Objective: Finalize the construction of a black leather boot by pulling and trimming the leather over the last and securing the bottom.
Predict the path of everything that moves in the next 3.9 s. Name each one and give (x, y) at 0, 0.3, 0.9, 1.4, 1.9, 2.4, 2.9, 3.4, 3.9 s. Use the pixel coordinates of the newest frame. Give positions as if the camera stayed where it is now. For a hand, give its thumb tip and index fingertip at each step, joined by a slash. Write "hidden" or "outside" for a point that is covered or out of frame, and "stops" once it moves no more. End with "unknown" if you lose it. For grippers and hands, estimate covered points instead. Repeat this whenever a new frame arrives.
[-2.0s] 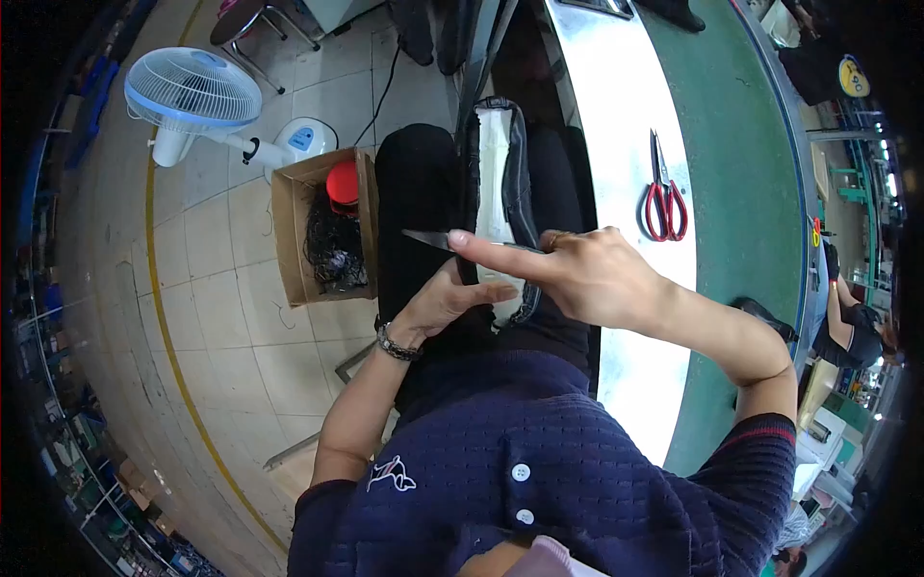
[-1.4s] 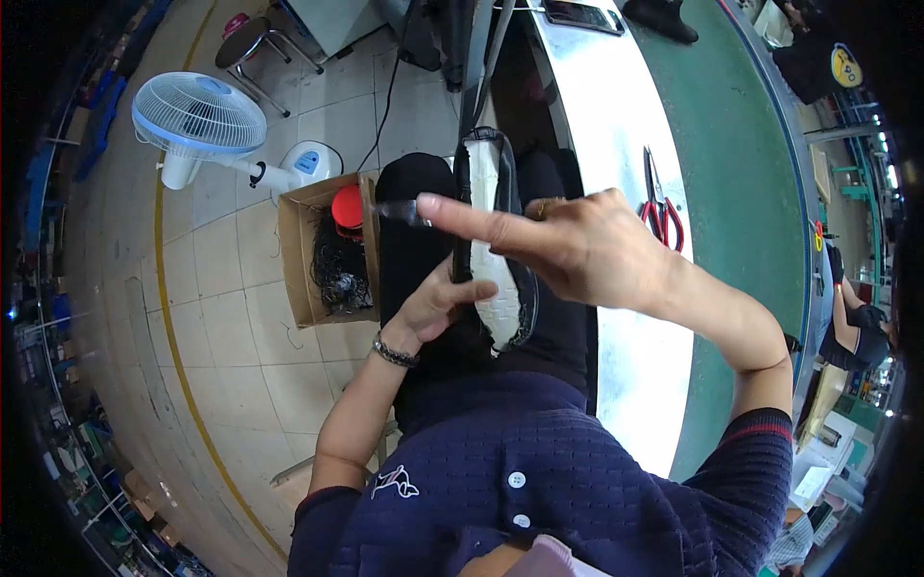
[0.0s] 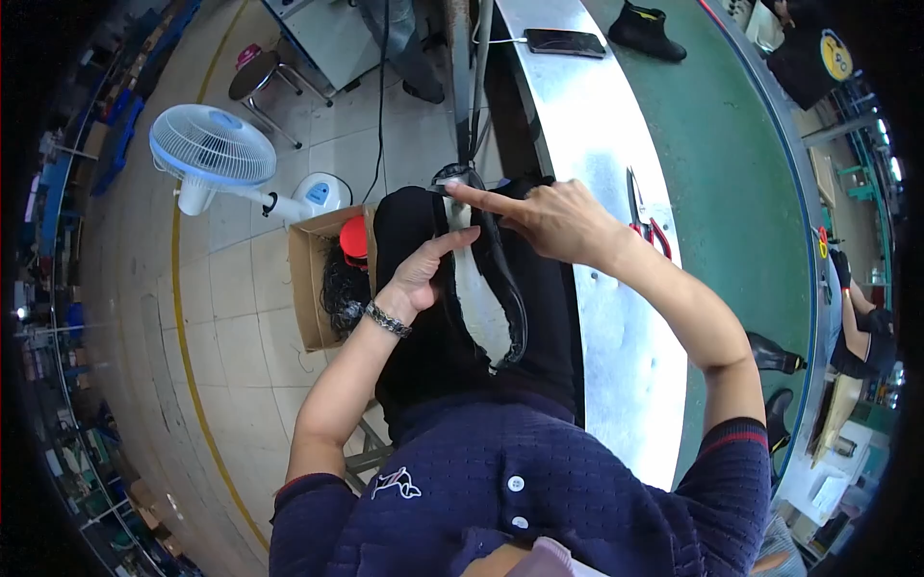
black leather ankle boot: (481, 274) (479, 261) (486, 266) (493, 293) (483, 293) (487, 299) (485, 290) (524, 305) (556, 293)
green-handled lasting pliers: (491, 199) (583, 203) (551, 333) (549, 351) (544, 350) (548, 348) (545, 366) (625, 320) (636, 329)
left hand: (473, 237)/(481, 232) (494, 281)/(474, 210) (459, 265)/(465, 217) (511, 270)/(495, 250) (500, 258)/(488, 252) (497, 263)/(491, 254) (488, 247)/(481, 227) (483, 220)/(501, 227) (566, 217)/(592, 267)
right hand: (517, 225)/(462, 180) (600, 211)/(571, 187) (538, 318)/(532, 348) (527, 343)/(554, 380) (510, 346)/(553, 382) (519, 335)/(560, 375) (519, 361)/(555, 391) (624, 340)/(633, 318) (582, 270)/(524, 275)

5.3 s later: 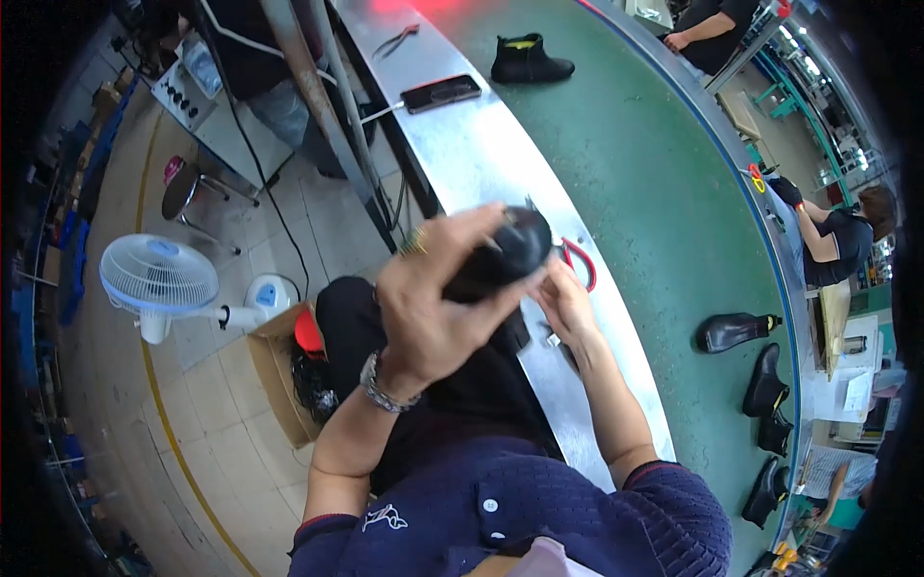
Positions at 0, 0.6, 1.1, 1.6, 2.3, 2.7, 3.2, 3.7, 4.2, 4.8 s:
black leather ankle boot: (498, 260) (610, 259) (710, 259) (693, 267) stops
black leather ankle boot: (528, 62) (528, 62) (528, 62) (528, 62) (542, 76) (582, 120) (510, 301) (392, 311) (368, 367) (403, 350)
green-handled lasting pliers: (556, 342) (556, 342) (556, 342) (556, 342) (556, 342) (556, 342) (556, 342) (556, 342) (577, 351) (453, 316)
thin black tie strip: hidden hidden hidden hidden hidden hidden hidden hidden (343, 329) (383, 310)
left hand: (522, 269)/(502, 228) (531, 360)/(558, 347) (382, 364)/(381, 337) (385, 365)/(383, 340) (386, 361)/(383, 339) (393, 340)/(392, 316) (496, 379)/(480, 265) (415, 394)/(375, 322) (342, 345)/(370, 339) (368, 313)/(366, 291)
right hand: (555, 258)/(517, 251) (643, 260)/(634, 230) (679, 266)/(711, 252) (653, 211)/(684, 193) (522, 72)/(532, 72) (608, 64)/(609, 84) (530, 195)/(551, 239) (553, 297)/(555, 274) (575, 360)/(579, 345) (456, 333)/(453, 291)

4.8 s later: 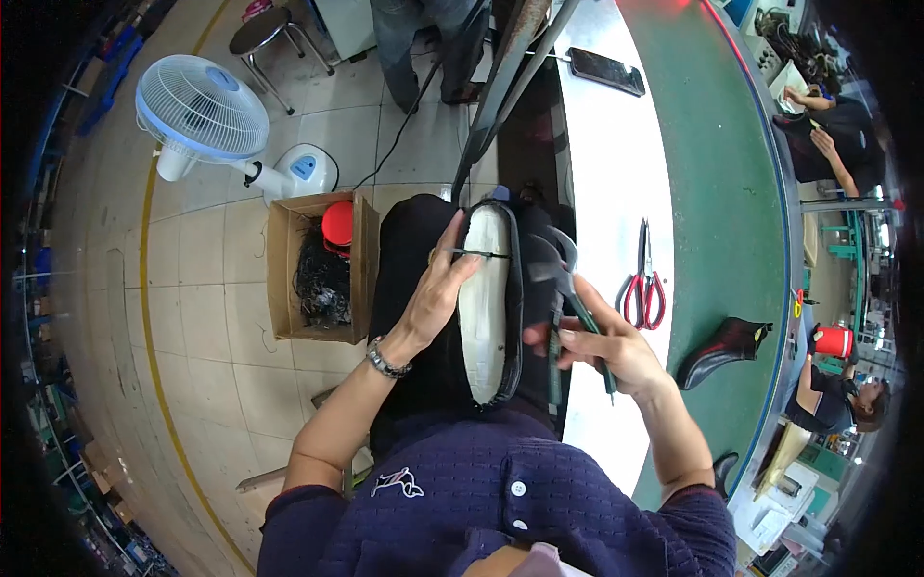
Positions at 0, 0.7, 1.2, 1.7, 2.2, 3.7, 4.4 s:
black leather ankle boot: (487, 306) (494, 310) (496, 315) (500, 308) (491, 308) (504, 309) (512, 326)
green-handled lasting pliers: (569, 303) (538, 279) (541, 280) (523, 232) (524, 218) (560, 331) (560, 388)
thin black tie strip: (482, 254) (495, 267) (492, 272) (496, 259) (487, 257) hidden hidden
left hand: (472, 254)/(466, 223) (488, 221)/(499, 205) (486, 218)/(495, 200) (490, 218)/(502, 202) (484, 219)/(493, 198) (477, 377)/(472, 267) (527, 307)/(509, 275)
right hand: (570, 325)/(569, 274) (530, 289)/(535, 243) (541, 302)/(539, 246) (540, 253)/(539, 180) (543, 247)/(521, 171) (513, 390)/(528, 322) (550, 389)/(540, 389)

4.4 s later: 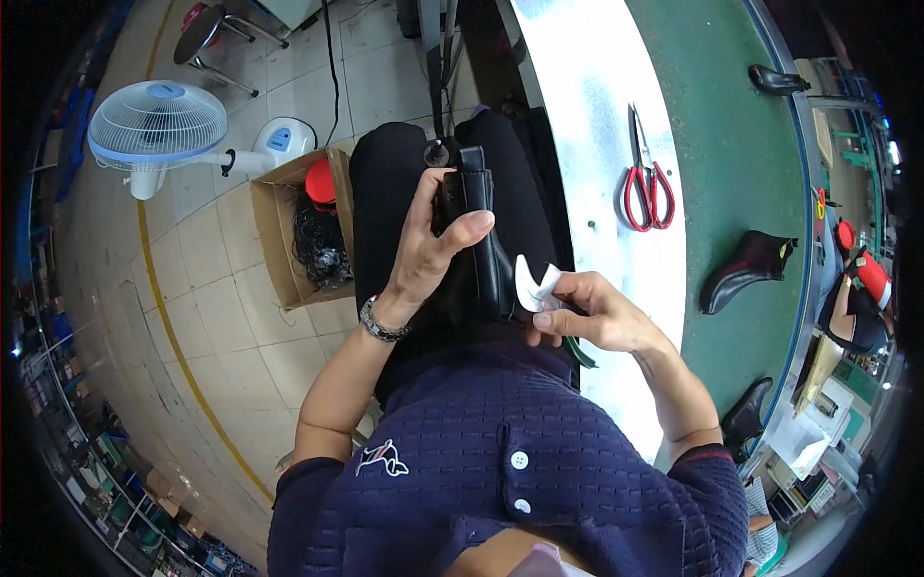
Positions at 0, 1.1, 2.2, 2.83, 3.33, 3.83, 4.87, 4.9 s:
black leather ankle boot: (474, 242) (475, 248) (475, 226) (414, 193) (410, 231) (461, 221) (472, 218) (473, 216)
green-handled lasting pliers: (552, 307) (544, 313) (548, 297) (598, 186) stops
red-handled scissors: (644, 173) (644, 173) (644, 173) (646, 166) (652, 188) (532, 265) (581, 210) (591, 199)
thin black tie strip: hidden hidden hidden (392, 227) (385, 171) (424, 153) hidden hidden
left hand: (489, 217)/(470, 187) (479, 219)/(467, 198) (453, 296)/(431, 167) (394, 256)/(395, 206) (392, 196)/(419, 192) (438, 180)/(447, 166) (412, 147)/(404, 150) (408, 148)/(402, 153)
right hand: (539, 310)/(530, 311) (511, 300)/(537, 340) (520, 266)/(538, 319) (624, 196)/(642, 175) (644, 217)/(636, 208) (625, 316)/(527, 301) (563, 238)/(567, 244) (579, 219)/(583, 226)

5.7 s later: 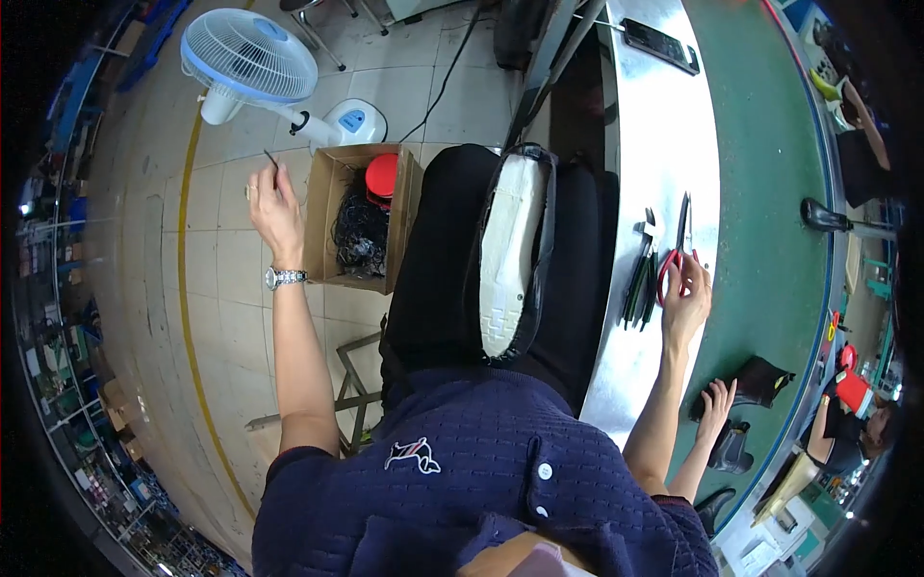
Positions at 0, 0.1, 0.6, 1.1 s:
black leather ankle boot: (513, 252) (513, 252) (562, 245) (574, 174)
green-handled lasting pliers: (642, 265) (642, 265) (647, 254) (660, 319)
red-handled scissors: (681, 254) (682, 247) (694, 269) (694, 269)
left hand: (284, 172)/(269, 162) (299, 186)/(275, 174) (611, 270)/(622, 232) (631, 163)/(629, 149)
right hand: (672, 267)/(682, 257) (653, 266)/(668, 255) (625, 280)/(657, 261) (653, 320)/(648, 297)

